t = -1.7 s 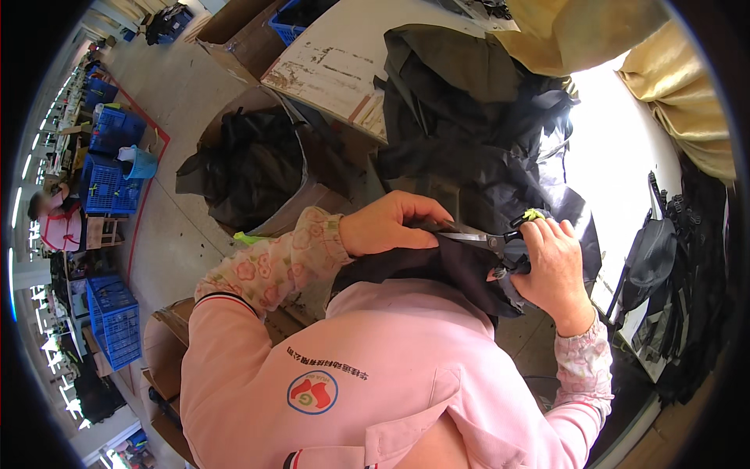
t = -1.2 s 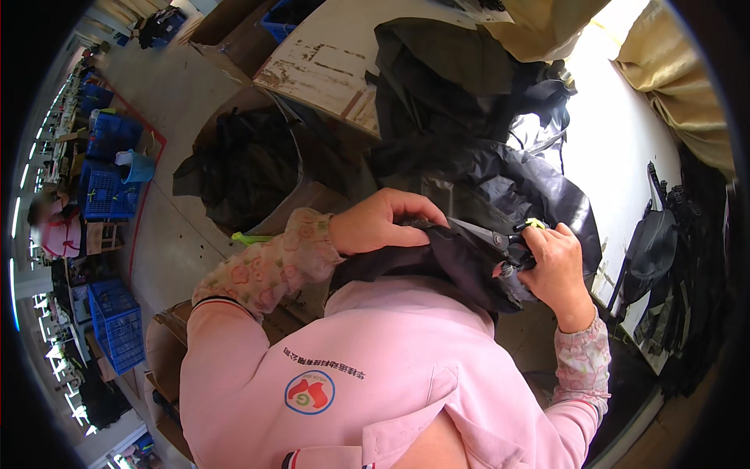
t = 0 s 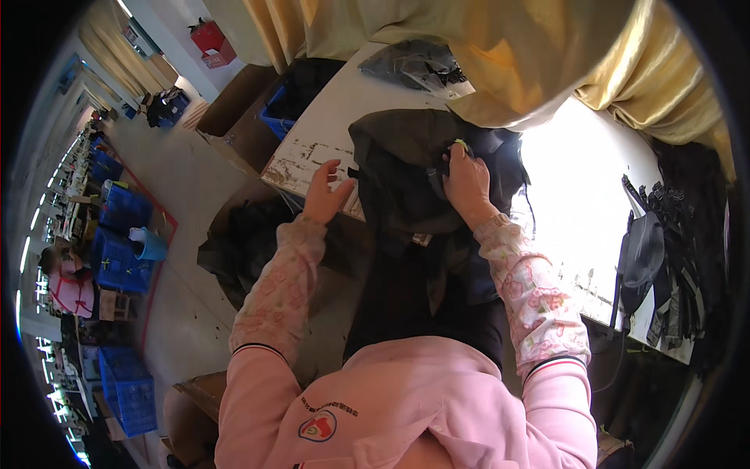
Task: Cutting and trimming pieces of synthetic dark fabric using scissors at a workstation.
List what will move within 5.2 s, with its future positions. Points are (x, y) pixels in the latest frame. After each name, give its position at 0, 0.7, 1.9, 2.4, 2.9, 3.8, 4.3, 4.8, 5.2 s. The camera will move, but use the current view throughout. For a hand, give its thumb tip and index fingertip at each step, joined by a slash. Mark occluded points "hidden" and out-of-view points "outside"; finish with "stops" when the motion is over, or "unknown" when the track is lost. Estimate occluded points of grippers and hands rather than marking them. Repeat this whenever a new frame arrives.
metal scissors with dark handles: (450, 162) (715, 284) (540, 264) (556, 269) (575, 268) (464, 255) (464, 258) stops
dark synthetic fabric piece: (410, 158) (535, 153) (471, 270) (470, 265) (468, 268) (430, 275) (425, 279) stops
left hand: (352, 186)/(335, 166) (382, 93)/(374, 78) (396, 249)/(401, 237) (368, 230)/(366, 224) (364, 228)/(367, 220) (406, 263)/(407, 250) (414, 265)/(416, 255) (420, 269)/(421, 258) (420, 273)/(420, 262)
right hand: (441, 169)/(456, 151) (694, 245)/(702, 252) (542, 274)/(545, 260) (549, 273)/(555, 264) (554, 279)/(564, 274) (470, 289)/(494, 251) (477, 283)/(494, 257) (473, 294)/(496, 263) (487, 284)/(497, 262)

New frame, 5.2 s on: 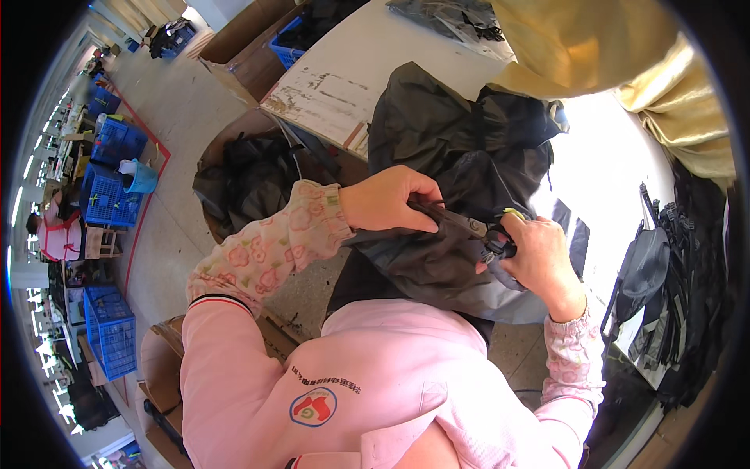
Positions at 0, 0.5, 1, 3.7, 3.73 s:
metal scissors with dark handles: (480, 230) (553, 247) (546, 246) (505, 317) (504, 314)
dark synthetic fabric piece: (445, 246) (457, 227) (485, 263) (444, 242) (444, 240)
left hand: (433, 231)/(433, 219) (382, 180)/(389, 167) (506, 249)/(514, 233) (339, 225)/(338, 223) (343, 226)/(344, 222)
right hand: (499, 258)/(515, 237) (538, 264)/(552, 250) (547, 261)/(549, 246) (503, 332)/(505, 309) (502, 329)/(503, 307)

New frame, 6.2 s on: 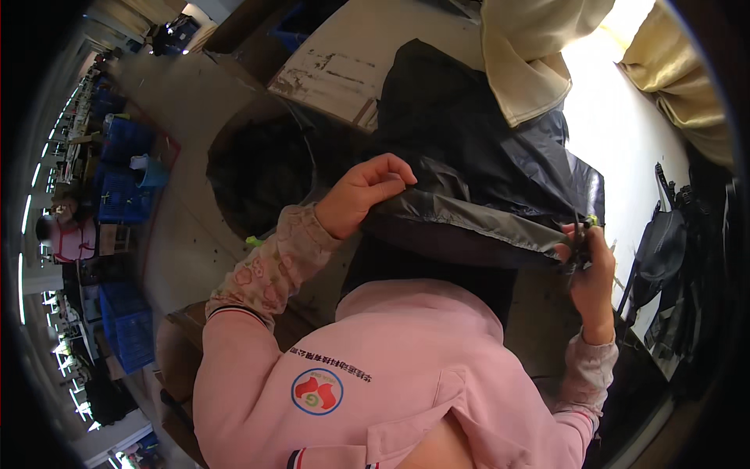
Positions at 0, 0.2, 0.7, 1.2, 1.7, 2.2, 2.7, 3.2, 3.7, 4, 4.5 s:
metal scissors with dark handles: (578, 238) (496, 256) (512, 204) (516, 222) (517, 222) (588, 200) (429, 181) (435, 170) (553, 277) (609, 306) (612, 283)
dark synthetic fabric piece: (480, 211) (467, 208) (463, 218) (464, 222) (469, 224) (284, 138) (232, 138) (238, 170) (273, 163) stops
dark synthetic fabric piece: hidden hidden hidden hidden hidden (457, 118) (457, 118) (399, 110) (450, 182) (493, 233) (474, 244)
left hand: (403, 186)/(409, 184) (419, 185)/(428, 183) (438, 220)/(449, 210) (446, 219)/(459, 205) (448, 223)/(460, 211) (104, 150)/(100, 135) (137, 130)/(135, 125) (189, 158)/(185, 155) (408, 105)/(408, 93) (461, 170)/(454, 136) (408, 195)/(388, 165)
right hand: (570, 260)/(573, 235) (509, 255)/(505, 226) (490, 217)/(508, 203) (540, 243)/(551, 216) (543, 245)/(554, 229) (569, 210)/(585, 204) (459, 185)/(453, 167) (447, 171)/(444, 163) (547, 287)/(556, 276) (596, 312)/(603, 305) (603, 293)/(606, 283)

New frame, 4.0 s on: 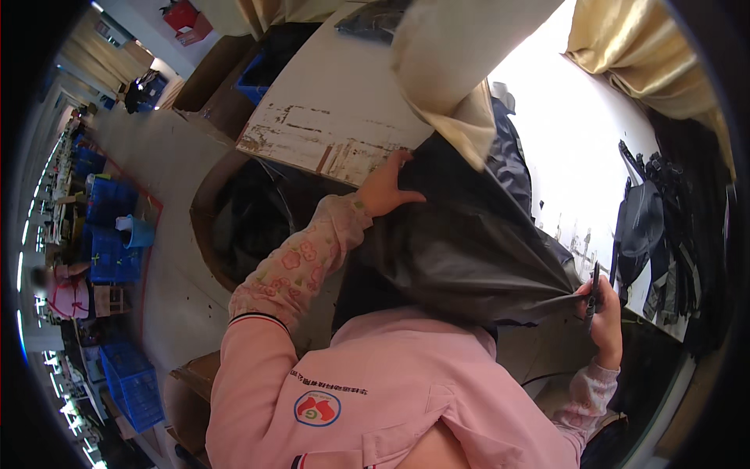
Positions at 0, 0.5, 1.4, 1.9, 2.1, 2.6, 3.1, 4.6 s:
metal scissors with dark handles: (593, 294) (593, 271) (535, 235) (556, 235) (556, 233) (552, 233) (470, 248) (518, 307)
dark synthetic fabric piece: (463, 252) (444, 267) (437, 263) (447, 270) (443, 270) (437, 264) (417, 275) (424, 238)
left hand: (423, 199)/(413, 168) (372, 234)/(350, 210) (385, 235)/(378, 220) (372, 267)/(370, 246) (374, 270)/(371, 252) (376, 263)/(371, 249) (399, 255)/(396, 245) (381, 148)/(376, 137)
right hand: (581, 303)/(586, 295) (586, 283)/(587, 273) (537, 254)/(539, 237) (548, 249)/(555, 241) (550, 248)/(555, 241) (541, 245)/(557, 233) (484, 275)/(495, 241) (506, 321)/(519, 306)

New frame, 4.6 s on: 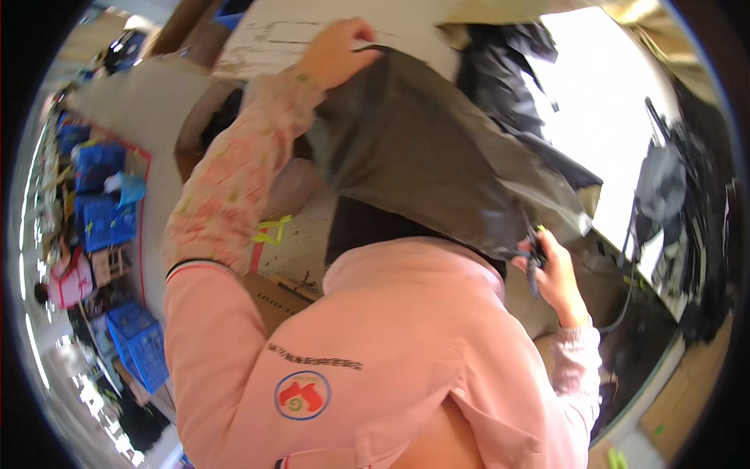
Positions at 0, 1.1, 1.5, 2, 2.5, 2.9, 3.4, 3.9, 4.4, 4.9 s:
metal scissors with dark handles: (533, 249) (545, 234) (560, 216) (555, 222) (557, 228) (543, 231) (471, 193) (476, 196) (476, 195) (566, 152)
dark synthetic fabric piece: (434, 158) (429, 187) (427, 191) (423, 193) (434, 200) (425, 199) (376, 201) (369, 201) (367, 203) (258, 152)
left hand: (385, 58)/(380, 46) (362, 205)/(369, 194) (370, 186)/(381, 180) (376, 189)/(385, 182) (373, 231)/(379, 216) (380, 203)/(391, 198) (398, 200)/(410, 192) (401, 203)/(414, 197) (397, 200)/(411, 195) (85, 178)/(88, 165)
right hand: (519, 263)/(535, 248) (538, 246)/(545, 240) (552, 228)/(561, 226) (555, 235)/(557, 222) (565, 241)/(564, 214) (542, 241)/(554, 224) (508, 210)/(506, 180) (508, 209)/(511, 188) (501, 214)/(512, 192) (542, 156)/(567, 152)

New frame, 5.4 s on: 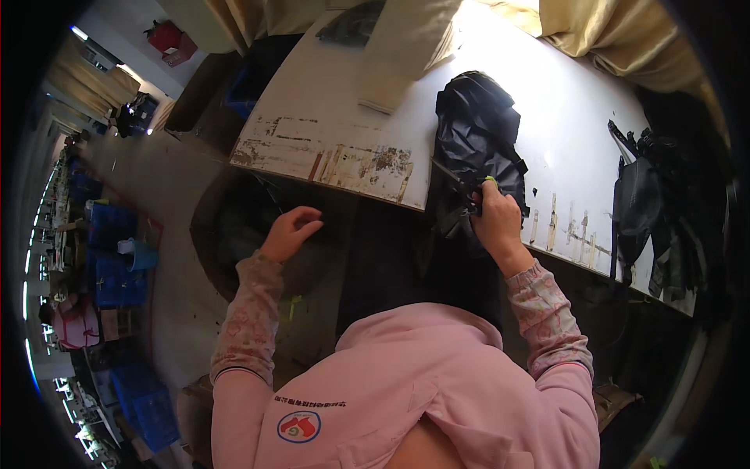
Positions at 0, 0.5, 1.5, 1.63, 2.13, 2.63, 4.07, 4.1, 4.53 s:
metal scissors with dark handles: (470, 192) (610, 268) (528, 323) (555, 270) (572, 237) (600, 258) (569, 271) (570, 271) (579, 265)
dark synthetic fabric piece: (478, 147) (490, 241) (473, 267) (455, 271) (458, 274) (444, 265) (437, 274) (437, 274) (445, 271)
left hand: (318, 227)/(317, 215) (484, 171)/(515, 136) (332, 350)/(333, 327) (355, 302)/(355, 289) (376, 253)/(368, 250) (296, 272)/(271, 254) (403, 253)/(401, 244) (403, 253)/(401, 244) (396, 247)/(392, 241)
right hand: (475, 204)/(484, 196) (562, 278)/(584, 265) (531, 341)/(536, 324) (537, 294)/(546, 282) (555, 245)/(564, 239) (566, 260)/(578, 253) (560, 290)/(565, 279) (560, 290)/(566, 279) (569, 283)/(573, 275)

